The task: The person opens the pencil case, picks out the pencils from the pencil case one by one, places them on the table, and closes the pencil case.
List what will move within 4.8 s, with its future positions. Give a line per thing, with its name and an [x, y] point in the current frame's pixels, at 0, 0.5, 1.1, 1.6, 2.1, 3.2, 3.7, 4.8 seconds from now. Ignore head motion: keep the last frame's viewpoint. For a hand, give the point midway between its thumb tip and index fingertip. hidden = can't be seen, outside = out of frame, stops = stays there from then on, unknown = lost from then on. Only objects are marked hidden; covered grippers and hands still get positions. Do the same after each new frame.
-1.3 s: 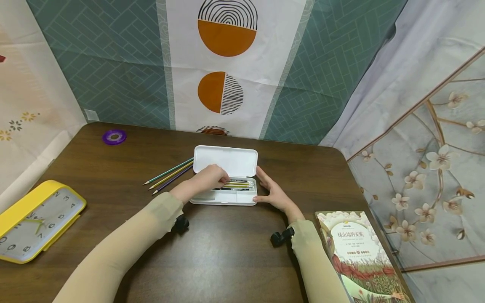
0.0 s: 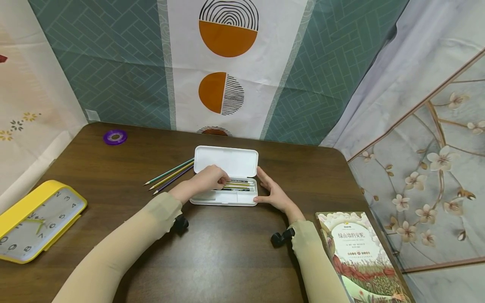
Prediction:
yellow striped pencil: [230, 183] [230, 183] [225, 183] [227, 171] [205, 149] [171, 159] [170, 162] [169, 167]
left hand: [224, 184] [224, 185] [224, 182] [221, 168] [196, 149] [164, 157] [165, 159] [167, 163]

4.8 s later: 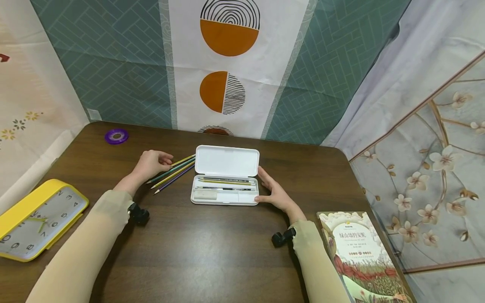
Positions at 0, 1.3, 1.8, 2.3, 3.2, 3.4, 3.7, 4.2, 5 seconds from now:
left hand: [168, 162] [223, 176] [225, 181] stops

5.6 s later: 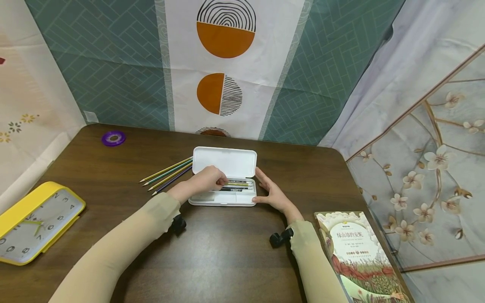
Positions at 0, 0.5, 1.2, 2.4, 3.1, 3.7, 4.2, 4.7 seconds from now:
black pencil with white eraser: [226, 187] [224, 181] [209, 154] [170, 157] [168, 162] stops
left hand: [222, 185] [222, 179] [200, 153] [164, 156] [164, 160] [164, 160] [179, 150] [212, 165]

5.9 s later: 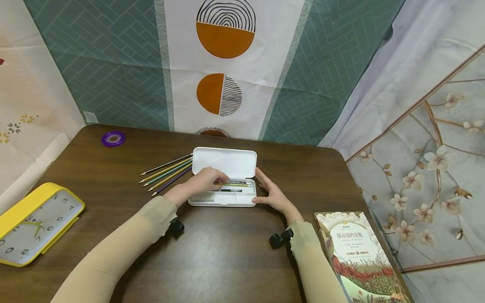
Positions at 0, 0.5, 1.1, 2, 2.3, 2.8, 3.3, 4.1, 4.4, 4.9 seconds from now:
yellow striped pencil: [225, 184] [225, 185] [225, 186] [225, 187] [226, 187] [225, 183] [212, 158] [172, 146] [167, 151] [166, 160]
left hand: [222, 183] [222, 184] [222, 184] [222, 186] [222, 186] [220, 180] [202, 157] [162, 146] [159, 150] [163, 156]

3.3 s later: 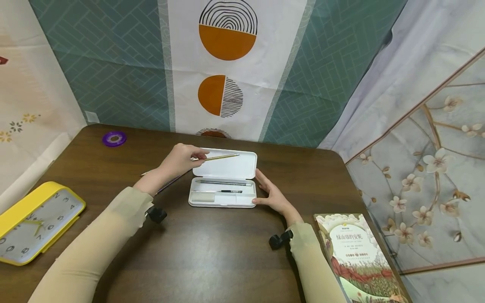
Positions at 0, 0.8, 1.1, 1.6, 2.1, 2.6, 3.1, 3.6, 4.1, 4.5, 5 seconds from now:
yellow striped pencil: [214, 158] [173, 146] [168, 152] [167, 160] stops
left hand: [203, 157] [163, 147] [160, 150] [164, 156] [163, 158] [163, 158] [178, 149] [210, 164] [220, 177] [222, 182] [222, 184]

